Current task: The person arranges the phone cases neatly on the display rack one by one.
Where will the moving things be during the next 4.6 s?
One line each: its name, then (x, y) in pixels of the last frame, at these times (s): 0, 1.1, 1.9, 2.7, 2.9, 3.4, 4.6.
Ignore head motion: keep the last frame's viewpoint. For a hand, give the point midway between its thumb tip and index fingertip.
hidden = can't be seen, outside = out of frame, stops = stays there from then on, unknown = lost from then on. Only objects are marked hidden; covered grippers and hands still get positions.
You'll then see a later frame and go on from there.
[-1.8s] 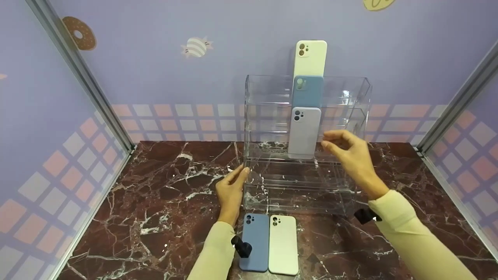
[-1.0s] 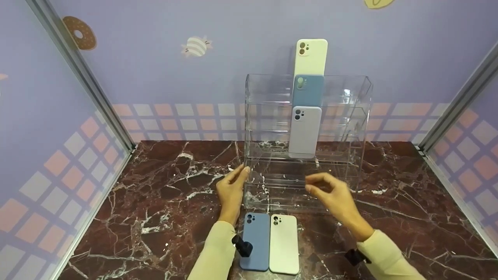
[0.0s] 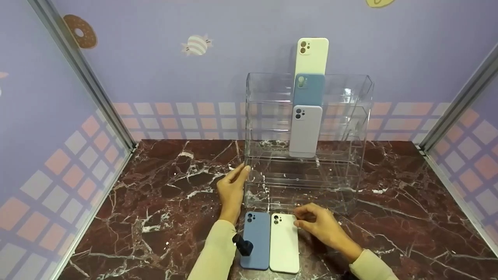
cream white phone case: (284, 243) (284, 243) (285, 242) (294, 215) (298, 201) (311, 168) (307, 154)
right hand: (290, 214) (288, 222) (292, 217) (304, 192) (311, 180) (325, 147) (319, 132)

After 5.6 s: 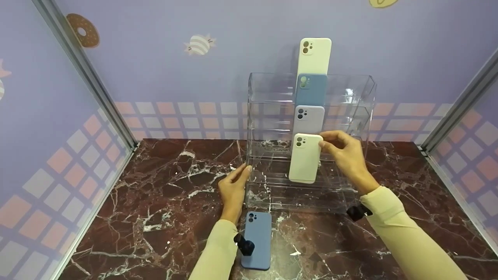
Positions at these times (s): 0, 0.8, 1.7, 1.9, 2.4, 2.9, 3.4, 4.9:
right hand: (316, 137) (316, 138) (320, 141) (318, 149) (302, 172) (283, 197) (272, 208) (265, 224)

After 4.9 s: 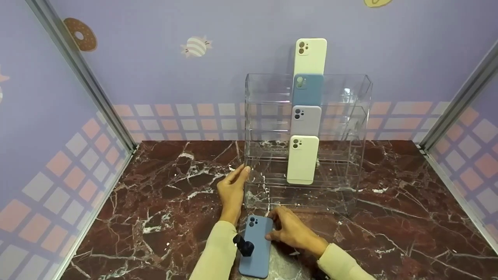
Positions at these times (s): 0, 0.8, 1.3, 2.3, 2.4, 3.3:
dark blue phone case: (256, 246) (263, 239) (273, 222) (301, 181) (301, 179) (300, 185)
right hand: (264, 225) (272, 209) (282, 195) (313, 160) (314, 160) (311, 165)

